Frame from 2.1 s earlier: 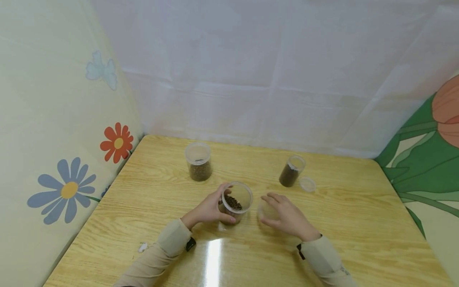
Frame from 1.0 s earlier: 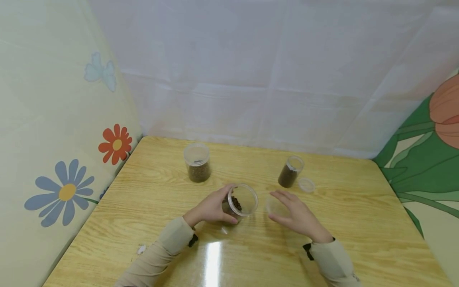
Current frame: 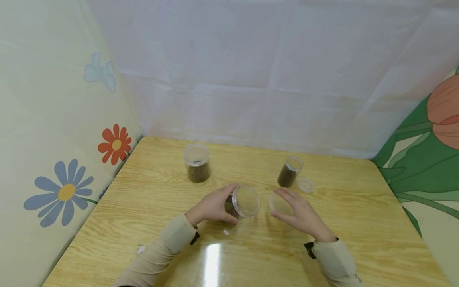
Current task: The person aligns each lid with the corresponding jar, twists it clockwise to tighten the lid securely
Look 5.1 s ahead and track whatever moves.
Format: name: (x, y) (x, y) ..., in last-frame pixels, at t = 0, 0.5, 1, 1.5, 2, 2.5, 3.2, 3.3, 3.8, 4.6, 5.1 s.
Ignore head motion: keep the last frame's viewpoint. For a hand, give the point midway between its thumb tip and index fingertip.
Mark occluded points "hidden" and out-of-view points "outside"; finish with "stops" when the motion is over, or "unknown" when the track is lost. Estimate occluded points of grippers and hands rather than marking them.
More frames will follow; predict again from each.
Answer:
large translucent round plastic lid: (280, 203) (279, 202) (278, 200) (275, 199) (269, 200) (263, 200) (258, 201) stops

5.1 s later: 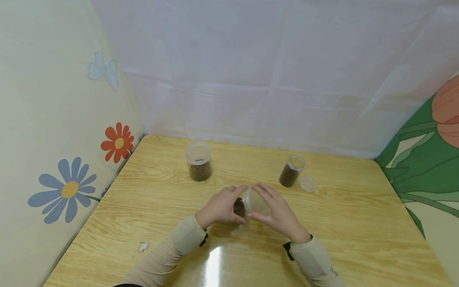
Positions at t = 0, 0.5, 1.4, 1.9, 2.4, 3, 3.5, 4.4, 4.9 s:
right hand: (252, 202) (253, 201) (254, 201) (255, 205) stops

